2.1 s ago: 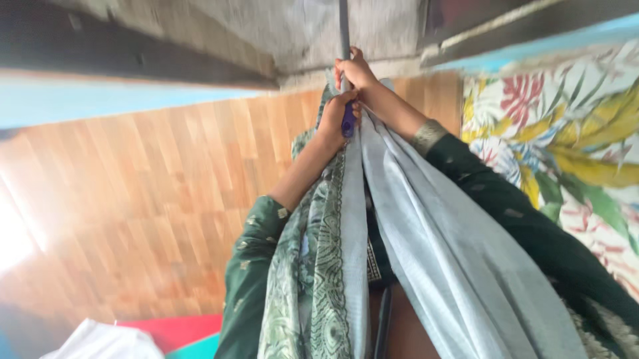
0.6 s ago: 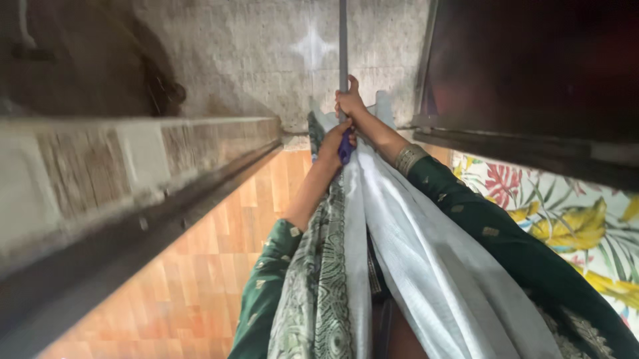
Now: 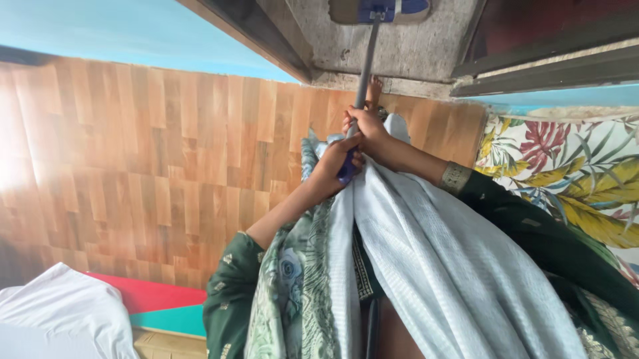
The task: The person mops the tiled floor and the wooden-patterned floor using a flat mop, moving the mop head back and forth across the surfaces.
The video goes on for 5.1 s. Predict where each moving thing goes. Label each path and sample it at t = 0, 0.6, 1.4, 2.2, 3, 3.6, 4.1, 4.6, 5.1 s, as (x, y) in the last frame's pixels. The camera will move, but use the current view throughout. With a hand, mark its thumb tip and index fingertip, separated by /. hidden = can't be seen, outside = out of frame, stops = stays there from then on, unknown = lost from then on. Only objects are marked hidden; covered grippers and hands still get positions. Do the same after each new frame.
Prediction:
flat mop with grey pole and blue head: (363, 82) outside (382, 33) (375, 99) (393, 74) (359, 155) (362, 153) (410, 56) (417, 48)
left hand: (359, 137)/(358, 142) (369, 63)/(367, 69) (374, 103)/(372, 111) (350, 174)/(349, 175) (384, 120)/(383, 127) (345, 206)/(343, 208) (347, 209)/(346, 208) (396, 119)/(393, 119) (399, 128)/(398, 126)
right hand: (349, 106)/(353, 105) (361, 38)/(370, 26) (364, 68)/(375, 61) (348, 146)/(346, 150) (380, 90)/(395, 71) (345, 171)/(351, 162) (346, 173)/(359, 156) (389, 94)/(404, 75) (394, 92)/(407, 77)

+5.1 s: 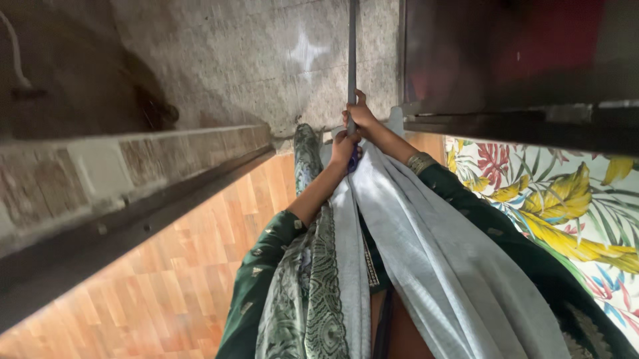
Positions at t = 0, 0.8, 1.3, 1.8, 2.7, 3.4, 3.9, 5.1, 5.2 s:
flat mop with grey pole and blue head: (352, 62) (325, 150) (330, 111) (308, 56) (286, 191) (291, 111) (292, 76) (311, 158) (311, 151)
left hand: (358, 136)/(357, 135) (334, 210)/(336, 213) (351, 178)/(346, 174) (325, 110)/(326, 114) (284, 261)/(286, 259) (297, 165)/(297, 166) (307, 134)/(308, 139) (333, 224)/(331, 223) (333, 212)/(331, 212)
right hand: (345, 105)/(353, 88) (322, 176)/(330, 157) (330, 146)/(338, 130) (310, 86)/(316, 69) (278, 222)/(292, 194) (287, 140)/(293, 113) (287, 111)/(293, 84) (311, 191)/(316, 173) (311, 184)/(315, 166)

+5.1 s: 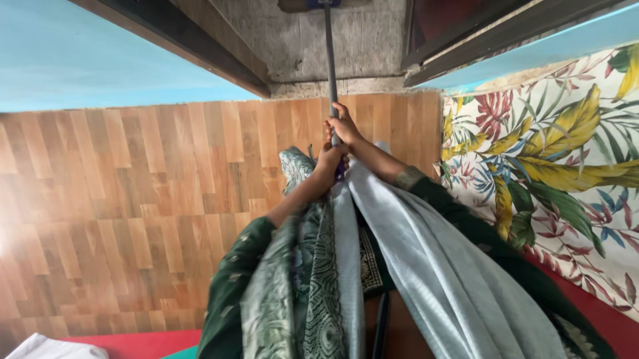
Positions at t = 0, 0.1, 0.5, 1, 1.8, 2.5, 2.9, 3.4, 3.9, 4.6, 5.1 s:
flat mop with grey pole and blue head: (332, 76) (331, 71) (331, 86) (336, 103) (326, 60) (329, 59) (347, 89) (360, 108) (346, 70) (350, 15) (354, 25)
left hand: (348, 149)/(345, 149) (348, 139)/(345, 140) (349, 148)/(346, 149) (356, 165)/(354, 168) (347, 122)/(346, 125) (355, 120)/(353, 122) (384, 152)/(383, 156) (401, 135)/(400, 136) (371, 143)/(369, 143) (363, 96)/(359, 95) (375, 100)/(374, 105)
right hand: (326, 116)/(332, 99) (327, 110)/(332, 92) (327, 121)/(334, 106) (338, 140)/(340, 137) (323, 95)/(324, 88) (335, 91)/(348, 75) (357, 125)/(359, 122) (365, 140)/(365, 136) (345, 113)/(345, 100) (341, 66)/(344, 43) (352, 74)/(355, 49)

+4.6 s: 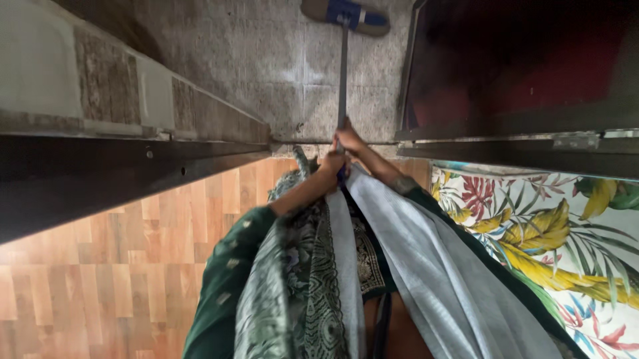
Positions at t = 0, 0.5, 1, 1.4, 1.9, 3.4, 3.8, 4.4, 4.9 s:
flat mop with grey pole and blue head: (343, 88) (346, 98) (355, 161) (356, 164) (361, 153) (363, 145) (356, 168) (355, 106) (361, 91)
left hand: (351, 156)/(347, 154) (360, 163)/(359, 167) (385, 220)/(384, 223) (381, 223)/(381, 227) (384, 210)/(382, 216) (375, 204)/(373, 208) (366, 221)/(364, 228) (357, 174)/(357, 182) (335, 153)/(327, 133)
right hand: (333, 128)/(338, 108) (342, 136)/(347, 115) (362, 190)/(364, 186) (361, 194)/(363, 191) (362, 180)/(363, 167) (356, 170)/(358, 169) (348, 194)/(350, 191) (343, 146)/(349, 137) (353, 121)/(356, 118)

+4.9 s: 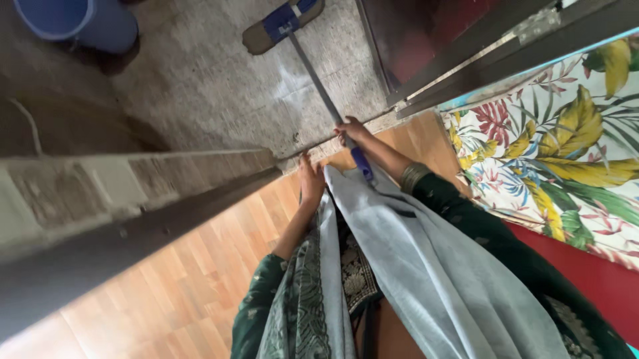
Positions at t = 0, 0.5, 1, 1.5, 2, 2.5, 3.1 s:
flat mop with grey pole and blue head: (323, 94) (351, 169) (369, 195) (359, 197) (326, 144) (316, 111) (349, 182)
left hand: (326, 164)/(310, 149) (398, 247)/(414, 221) (424, 261)/(438, 238) (425, 241)/(419, 232) (370, 173)/(366, 168) (353, 138)/(346, 119) (386, 213)/(382, 205)
right hand: (330, 124)/(332, 119) (375, 189)/(368, 189) (418, 237)/(408, 229) (437, 274)/(424, 277) (356, 214)/(352, 211) (344, 171)/(345, 170) (372, 252)/(374, 253)

